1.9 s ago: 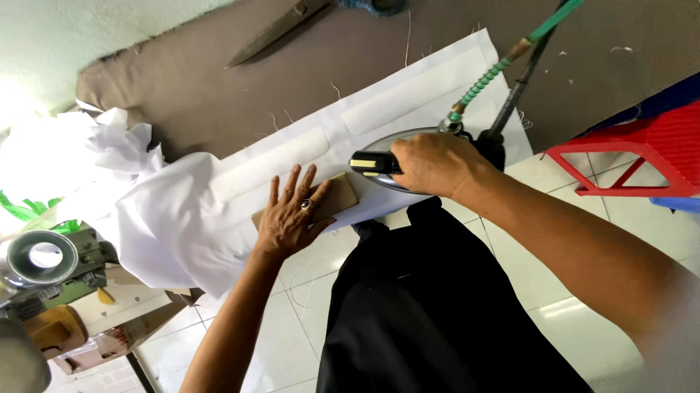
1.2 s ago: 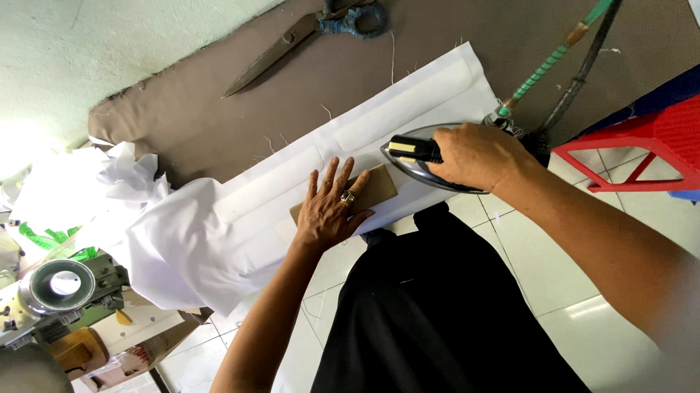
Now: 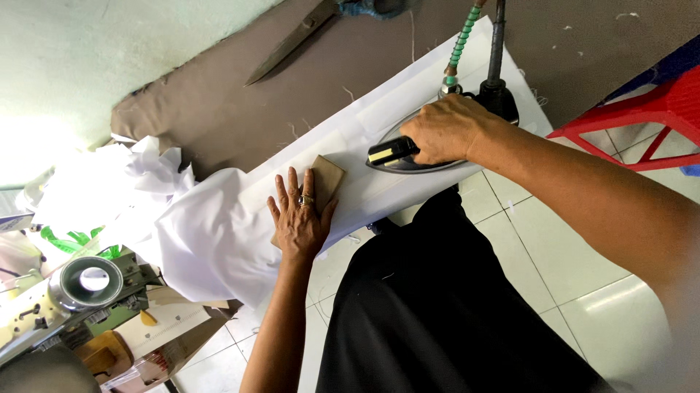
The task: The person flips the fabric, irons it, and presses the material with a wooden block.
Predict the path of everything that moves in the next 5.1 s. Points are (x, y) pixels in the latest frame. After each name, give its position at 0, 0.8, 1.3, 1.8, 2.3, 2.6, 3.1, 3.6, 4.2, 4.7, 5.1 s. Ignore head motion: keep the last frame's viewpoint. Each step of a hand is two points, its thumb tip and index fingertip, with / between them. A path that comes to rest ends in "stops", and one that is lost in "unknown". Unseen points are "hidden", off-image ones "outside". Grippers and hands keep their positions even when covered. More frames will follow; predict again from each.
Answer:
steam iron with black handle: (443, 136) (422, 150) (388, 176) (440, 146) (518, 96) (515, 92) (515, 94) (397, 147) (471, 105) (511, 87) (532, 83)
wooden block: (310, 200) (301, 206) (301, 205) (308, 202) (314, 198) (375, 183) (367, 179) (296, 200) (343, 196) (379, 175) (386, 175)
left hand: (338, 204)/(311, 170) (329, 206)/(299, 173) (328, 204)/(302, 173) (333, 204)/(307, 175) (336, 204)/(319, 174) (393, 196)/(397, 165) (397, 192)/(389, 151) (318, 197)/(283, 177) (366, 204)/(356, 169) (412, 183)/(406, 143) (419, 186)/(416, 146)
right hand: (416, 159)/(422, 142) (400, 171)/(410, 158) (370, 197)/(376, 191) (418, 167)/(420, 157) (490, 113)/(497, 109) (491, 106)/(504, 106) (482, 106)/(498, 109) (371, 156)/(377, 156) (439, 130)/(446, 120) (481, 97)/(503, 94) (503, 101)/(524, 92)

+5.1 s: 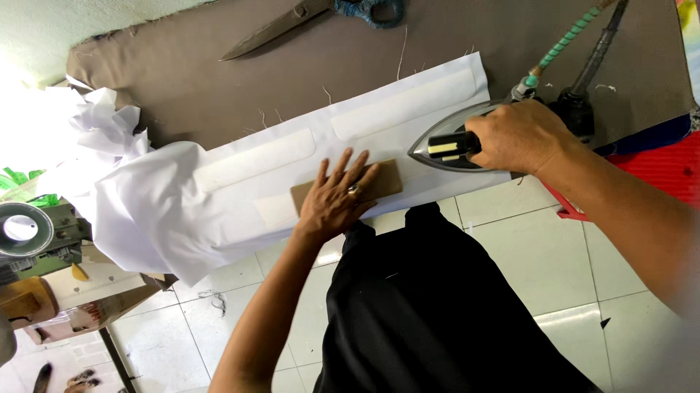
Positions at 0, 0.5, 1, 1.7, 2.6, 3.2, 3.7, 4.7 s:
steam iron with black handle: (500, 135) (492, 138) (415, 172) (466, 156) (536, 145) (545, 149) (580, 150) (576, 8)
wooden block: (347, 188) (336, 190) (266, 212) (314, 190) (379, 170) (397, 162) (417, 152) (357, 183)
left hand: (377, 204)/(381, 166) (364, 204)/(367, 168) (296, 226)/(293, 191) (347, 206)/(348, 168) (411, 189)/(420, 149) (430, 179)/(437, 139) (450, 167)/(461, 125) (392, 193)/(387, 155)
right hand: (470, 144)/(491, 142) (465, 156)/(479, 149) (388, 188)/(392, 181) (422, 162)/(430, 161) (486, 131)/(502, 136) (501, 134)/(524, 133) (533, 142)/(551, 146) (585, 23)/(607, 13)

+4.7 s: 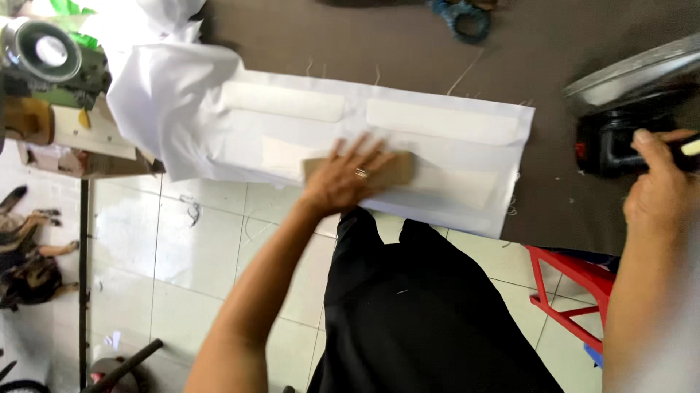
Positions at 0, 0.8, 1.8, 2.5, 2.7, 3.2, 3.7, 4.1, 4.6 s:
steam iron with black handle: (634, 115) (599, 115) (599, 115) (599, 115) (599, 115) (599, 115) (599, 115) (547, 139) (381, 153)
wooden block: (359, 170) (234, 47) (230, 7) stops
white fabric piece: (323, 140) (323, 140) (308, 138) (308, 3) (307, 62) (310, 125) (289, 152) stops
left hand: (383, 195)/(396, 159) (255, 46)/(257, 17) (172, 98)/(181, 86) unknown
right hand: (640, 135)/(665, 136) (514, 142)/(512, 143) (507, 116)/(513, 105) (629, 83)/(615, 83) (537, 163)/(534, 173) (491, 227)/(487, 223) (601, 184)/(646, 171) (564, 114)/(574, 141) (368, 156)/(396, 158)

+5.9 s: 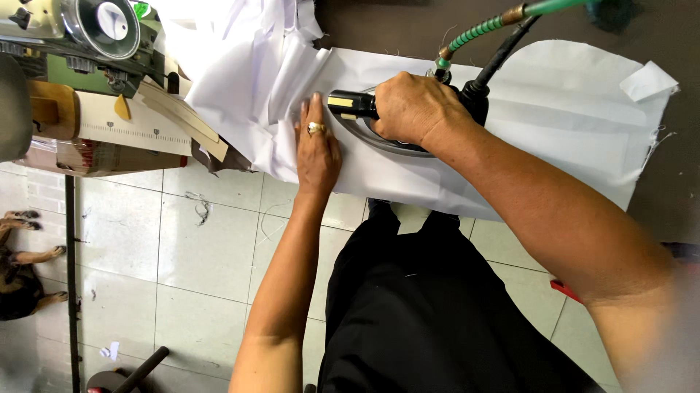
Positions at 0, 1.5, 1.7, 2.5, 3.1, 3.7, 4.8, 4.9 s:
steam iron with black handle: (407, 115) (398, 119) (405, 118) (417, 108) (431, 130) (495, 143) (412, 144) (414, 144)
left hand: (325, 133)/(317, 100) (320, 184)/(312, 180) (336, 151)/(323, 135) (340, 133)/(315, 108) (401, 278)/(387, 274) (427, 285)/(417, 282) (392, 271)/(386, 270) (397, 280)/(391, 279)
right hand: (389, 118)/(392, 119) (374, 119)/(383, 109) (376, 116)/(377, 111) (363, 112)/(379, 112) (352, 112)/(390, 111) (408, 119)/(452, 121) (355, 118)/(399, 101) (358, 117)/(401, 106)

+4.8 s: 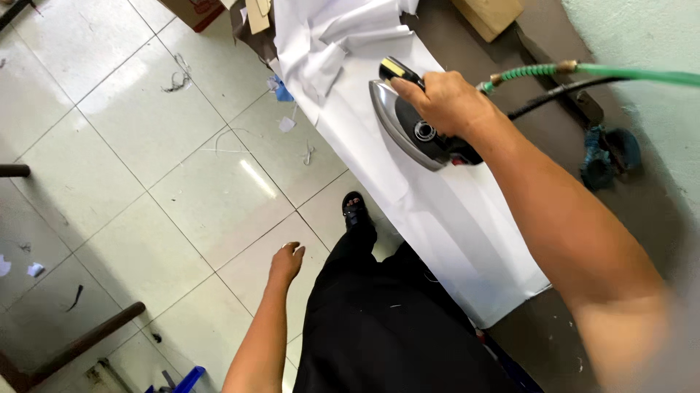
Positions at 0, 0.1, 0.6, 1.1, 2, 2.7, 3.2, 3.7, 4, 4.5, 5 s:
steam iron with black handle: (424, 120) (423, 120) (472, 183) (504, 234) (551, 296) (532, 250) (457, 146) (436, 89) (432, 78) (464, 115) (516, 178)
left hand: (305, 247)/(300, 244) (303, 257)/(298, 255) (341, 306)/(334, 301) (375, 316)/(366, 309) (362, 321)/(355, 316) (314, 165)/(311, 152) (378, 76)/(395, 62) (386, 64)/(404, 31) (383, 66)/(399, 23) (404, 78)/(410, 37) unknown
right hand: (394, 77)/(430, 102) (396, 80)/(428, 107) (443, 138)/(476, 169) (481, 194)/(506, 216) (539, 264)/(550, 281) (519, 227)/(529, 249) (424, 129)/(448, 140) (425, 49)/(443, 75) (420, 33)/(438, 62) (459, 70)/(469, 97) (522, 139)/(528, 167)

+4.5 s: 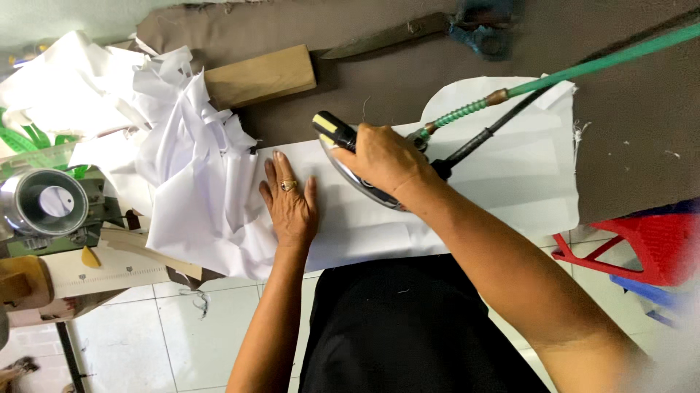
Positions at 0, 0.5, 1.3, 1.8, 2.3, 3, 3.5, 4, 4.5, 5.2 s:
steam iron with black handle: (377, 164) (461, 142) (571, 113) (528, 125) (423, 137) (342, 144) (363, 184) (391, 171) (511, 139) (528, 132)
wooden block: (260, 76) (260, 76) (260, 76) (260, 76) (260, 76) (260, 76) (260, 76) (260, 76) (256, 80) (345, 164)
right hand: (336, 151)/(364, 147) (430, 121)/(457, 123) (547, 91)/(576, 109) (500, 142)/(499, 124) (388, 148)/(400, 142) (318, 152)/(325, 149) (339, 194)/(345, 194) (367, 164)/(368, 170) (482, 132)/(493, 141) (501, 130)/(524, 135)

